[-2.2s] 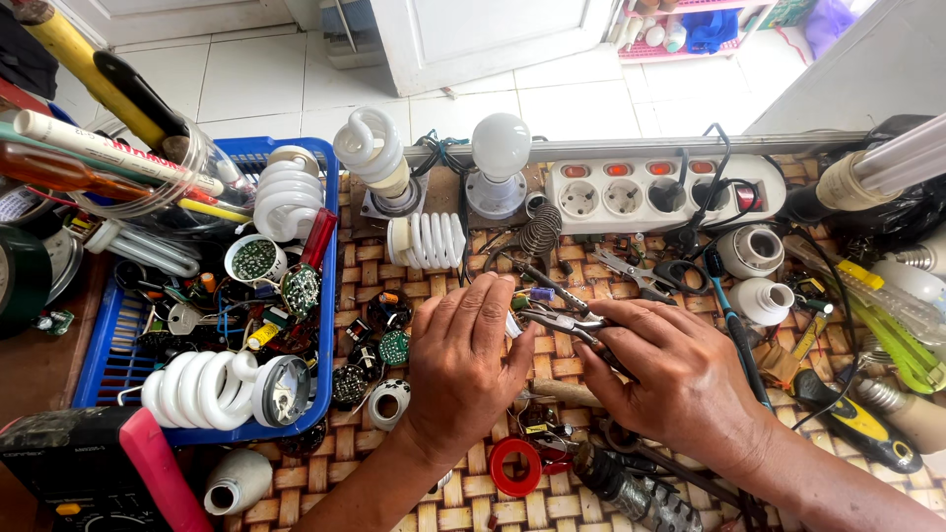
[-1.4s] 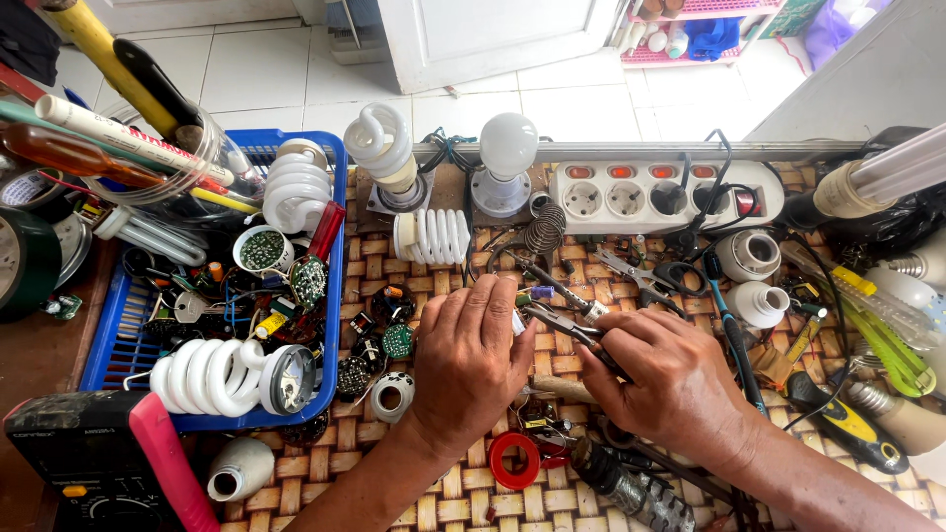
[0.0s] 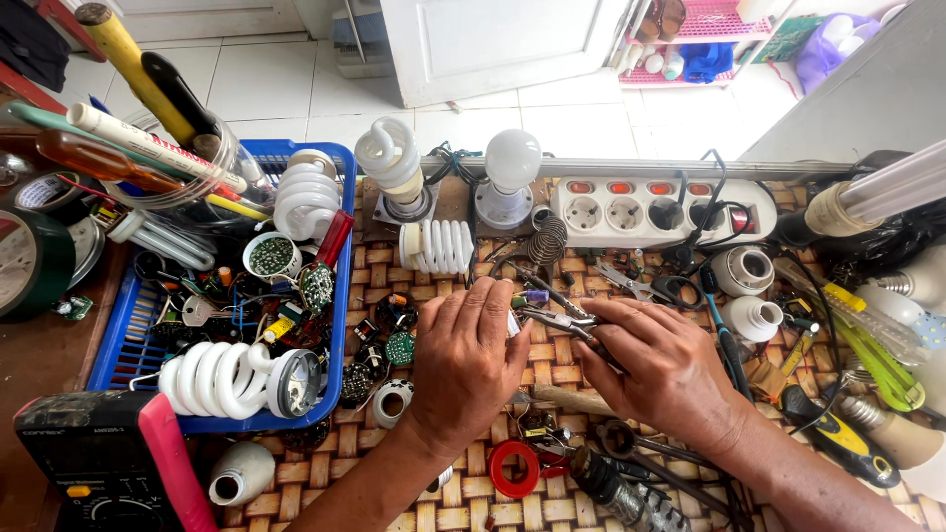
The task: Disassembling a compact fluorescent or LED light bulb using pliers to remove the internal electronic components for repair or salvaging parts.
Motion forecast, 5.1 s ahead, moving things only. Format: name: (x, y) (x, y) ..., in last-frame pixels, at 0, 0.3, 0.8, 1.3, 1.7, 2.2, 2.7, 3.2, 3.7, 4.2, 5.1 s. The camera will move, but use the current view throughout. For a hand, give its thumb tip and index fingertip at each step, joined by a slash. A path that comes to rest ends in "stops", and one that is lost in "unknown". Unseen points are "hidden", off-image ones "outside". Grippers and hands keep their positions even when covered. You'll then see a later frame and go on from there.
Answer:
right hand: (579, 342)/(594, 343) (583, 340)/(614, 353) (581, 342)/(606, 350) (582, 354)/(615, 368) (585, 353)/(620, 367) (574, 345)/(604, 344) (572, 351)/(603, 358) (577, 352)/(609, 365) (578, 343)/(607, 340) (584, 339)/(601, 337) (584, 344)/(610, 351)

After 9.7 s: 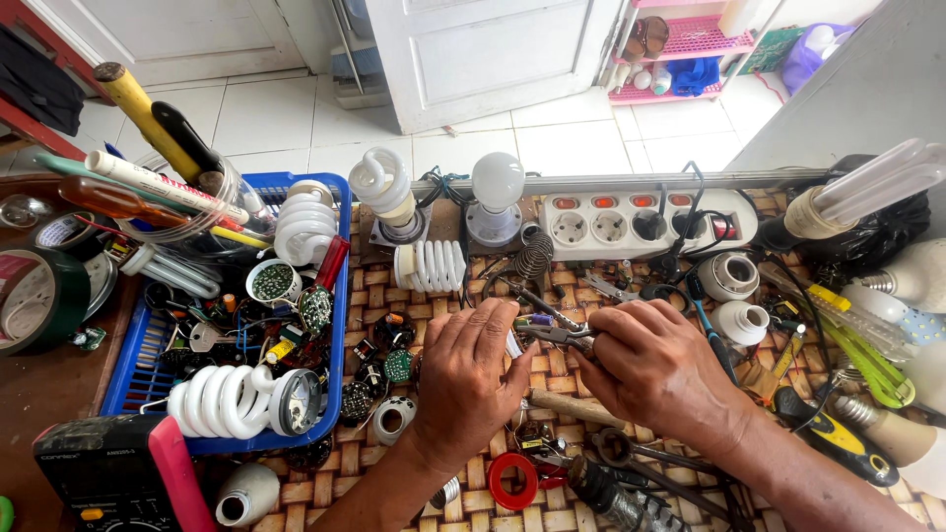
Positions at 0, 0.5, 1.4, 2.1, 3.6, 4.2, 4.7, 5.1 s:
needle-nose pliers with dark handles: (568, 337) (565, 340) (572, 353) (584, 360) (569, 338) (570, 337) (576, 332) (574, 341)
right hand: (574, 351)/(601, 352) (565, 361)/(590, 351) (572, 372)/(603, 384) (589, 371)/(620, 415) (578, 353)/(598, 354) (582, 352)/(599, 353) (588, 349)/(606, 350) (580, 355)/(609, 365)

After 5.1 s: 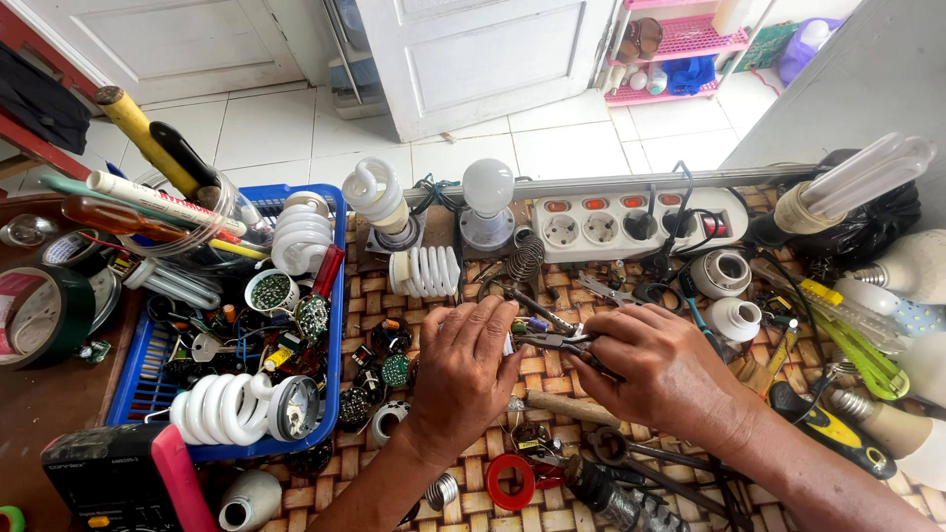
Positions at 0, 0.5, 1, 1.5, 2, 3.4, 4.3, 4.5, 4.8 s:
needle-nose pliers with dark handles: (566, 343) (571, 358) (598, 327) (560, 340) (563, 342) (559, 350) (565, 352) (569, 354) (573, 356)
right hand: (572, 357)/(601, 366) (587, 356)/(623, 391) (583, 348)/(576, 355) (566, 356)/(583, 342) (567, 361)/(588, 364) (564, 364)/(587, 370) (568, 365)/(586, 369) (570, 369)/(596, 384) (575, 371)/(577, 375)

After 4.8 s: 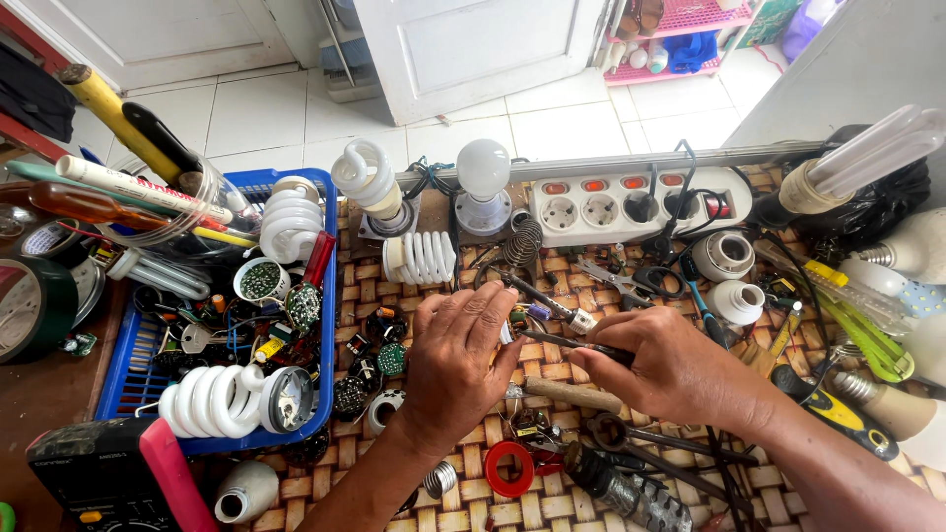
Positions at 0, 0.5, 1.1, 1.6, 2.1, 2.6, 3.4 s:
needle-nose pliers with dark handles: (571, 343) (567, 342) (562, 324) (560, 322) (558, 324) (558, 329) (571, 308)
opened white bulb with exposed circuit board: (506, 327) (500, 323) (490, 319) (497, 326) (497, 324) (499, 326) (468, 303)
left hand: (522, 330)/(513, 294) (521, 328)/(503, 287) (518, 330)/(497, 288) (526, 333)/(505, 293) (525, 334)/(505, 292) (525, 335)/(505, 292) (498, 313)/(470, 272)
right hand: (573, 358)/(575, 362) (573, 355)/(596, 395) (571, 342)/(588, 334) (572, 339)/(593, 336) (571, 340)/(583, 321) (567, 343)/(588, 336) (578, 329)/(597, 334)

